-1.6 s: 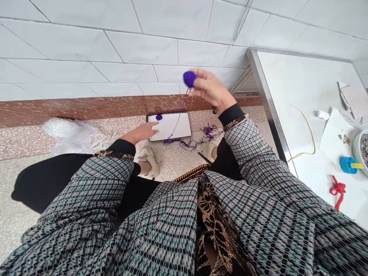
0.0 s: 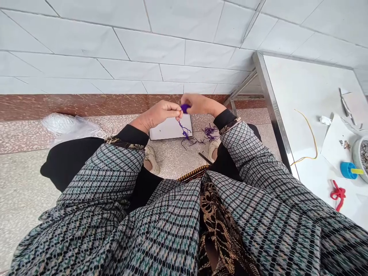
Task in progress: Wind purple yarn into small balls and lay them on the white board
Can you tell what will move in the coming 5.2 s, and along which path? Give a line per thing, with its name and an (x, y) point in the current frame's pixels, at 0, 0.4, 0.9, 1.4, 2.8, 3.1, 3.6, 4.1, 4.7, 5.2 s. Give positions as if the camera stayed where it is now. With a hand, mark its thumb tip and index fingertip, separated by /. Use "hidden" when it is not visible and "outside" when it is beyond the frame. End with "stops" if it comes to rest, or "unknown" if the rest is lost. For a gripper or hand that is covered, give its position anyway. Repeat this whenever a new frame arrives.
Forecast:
purple yarn ball with trailing strand: (185, 108) (194, 88) (230, 51) (209, 78) (192, 74) (186, 103) (202, 72) (214, 66) (195, 72) (193, 73)
left hand: (181, 115)/(179, 119) (181, 118)/(184, 115) (176, 132)/(173, 139) (180, 130)/(179, 130) (182, 102)/(183, 106) (183, 106)/(179, 111) (184, 99)/(180, 103) (183, 100)/(178, 104) (183, 105)/(178, 110) (185, 105)/(179, 110)
right hand: (186, 111)/(183, 105) (188, 90)/(185, 88) (225, 52)/(231, 56) (197, 72)/(194, 74) (178, 73)/(190, 73) (180, 106)/(183, 99) (192, 67)/(197, 71) (203, 57)/(206, 66) (187, 81)/(190, 74) (182, 81)/(188, 75)

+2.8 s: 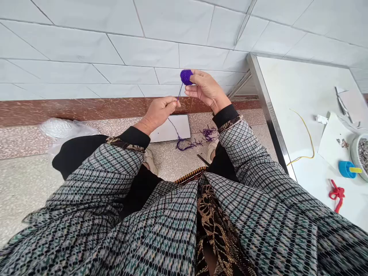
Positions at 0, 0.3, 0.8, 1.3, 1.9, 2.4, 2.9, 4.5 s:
purple yarn ball with trailing strand: (186, 77) (182, 105) (196, 74) (207, 67) (189, 74) (187, 75) (200, 103) (217, 88)
left hand: (177, 104)/(179, 108) (178, 108)/(175, 113) (179, 101)/(176, 105) (179, 102)/(174, 107) (178, 108)/(173, 112) (181, 107)/(174, 112) (175, 112)/(169, 114) (172, 122)/(170, 121)
right hand: (173, 76)/(185, 75) (176, 108)/(179, 101) (186, 69)/(191, 73) (196, 59)/(200, 68) (181, 83)/(185, 76) (177, 84)/(183, 77) (195, 108)/(190, 99) (212, 94)/(212, 80)

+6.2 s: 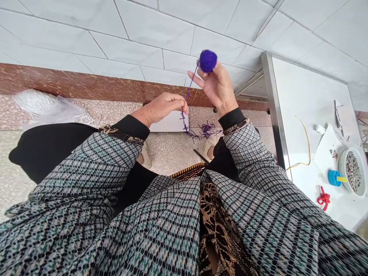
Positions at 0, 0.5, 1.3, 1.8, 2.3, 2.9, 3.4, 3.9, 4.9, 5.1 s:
purple yarn ball with trailing strand: (208, 61) (232, 45) (223, 51) (207, 88) (209, 76) (212, 29) outside hidden outside (244, 39)
left hand: (185, 103)/(182, 110) (182, 115)/(182, 109) (168, 104)/(166, 107) (169, 113)/(170, 115) (171, 110)/(170, 111) (106, 73)/(122, 74) (27, 11)/(16, 13) outside (85, 27)/(96, 40) (110, 51)/(106, 58)
right hand: (212, 52)/(209, 58) (231, 39)/(231, 51) (223, 43)/(226, 56) (204, 81)/(205, 87) (208, 62)/(205, 75) outside/(212, 39) unknown

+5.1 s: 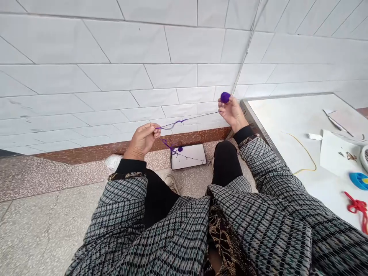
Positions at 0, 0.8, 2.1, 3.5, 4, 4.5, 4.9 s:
purple yarn ball with trailing strand: (225, 97) (208, 140) (214, 131) (253, 120) (242, 111) (216, 119) (201, 123)
left hand: (158, 127)/(156, 130) (182, 125)/(174, 135) (198, 153)/(201, 150) (171, 141)/(171, 138) unknown
right hand: (222, 95)/(225, 96) (197, 135)/(193, 129) (204, 114)/(202, 122) (241, 108)/(248, 114) (235, 87)/(232, 101) (206, 95)/(204, 109) (195, 104)/(192, 113)

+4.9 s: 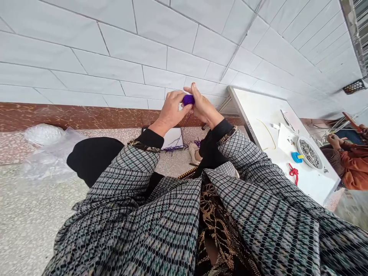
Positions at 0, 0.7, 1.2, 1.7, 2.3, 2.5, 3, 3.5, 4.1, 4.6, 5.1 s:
purple yarn ball with trailing strand: (188, 100) (157, 83) (173, 98) (183, 91) (179, 107) (187, 97) (190, 118) (201, 110) (178, 100) (180, 87) (189, 91)
left hand: (190, 108)/(189, 100) (160, 78)/(157, 86) (175, 105)/(176, 98) (176, 106)/(177, 110) (179, 112)/(173, 114) (177, 107)/(170, 111) (177, 114)/(173, 116) (146, 109)/(138, 113) (176, 106)/(173, 102) (173, 111)/(169, 113) (171, 106)/(161, 112)
right hand: (186, 76)/(178, 87) (172, 153)/(176, 155) (170, 95)/(175, 96) (177, 91)/(182, 90) (174, 105)/(178, 101) (180, 98)/(181, 97) (192, 122)/(185, 118) (205, 109)/(194, 107) (175, 97)/(176, 101) (175, 83)/(178, 85) (180, 88)/(181, 88)

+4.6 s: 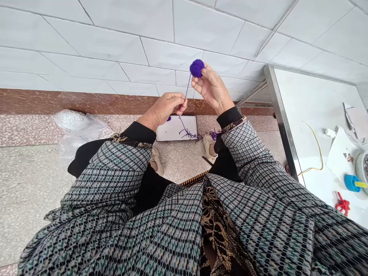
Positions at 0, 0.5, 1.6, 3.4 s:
purple yarn ball with trailing strand: (197, 68) (208, 76) (192, 114) (191, 72)
left hand: (187, 103)/(181, 106) (183, 98)/(171, 105) (184, 112)/(178, 117) (180, 102)/(178, 104)
right hand: (190, 63)/(195, 65) (196, 72)/(198, 70) (184, 119)/(189, 114) (188, 70)/(179, 68)

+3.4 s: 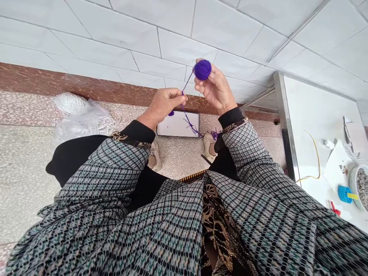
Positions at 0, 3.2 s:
purple yarn ball with trailing strand: (202, 70) outside
left hand: (187, 98)/(185, 100) (206, 127)/(206, 120)
right hand: (201, 67)/(191, 65) outside

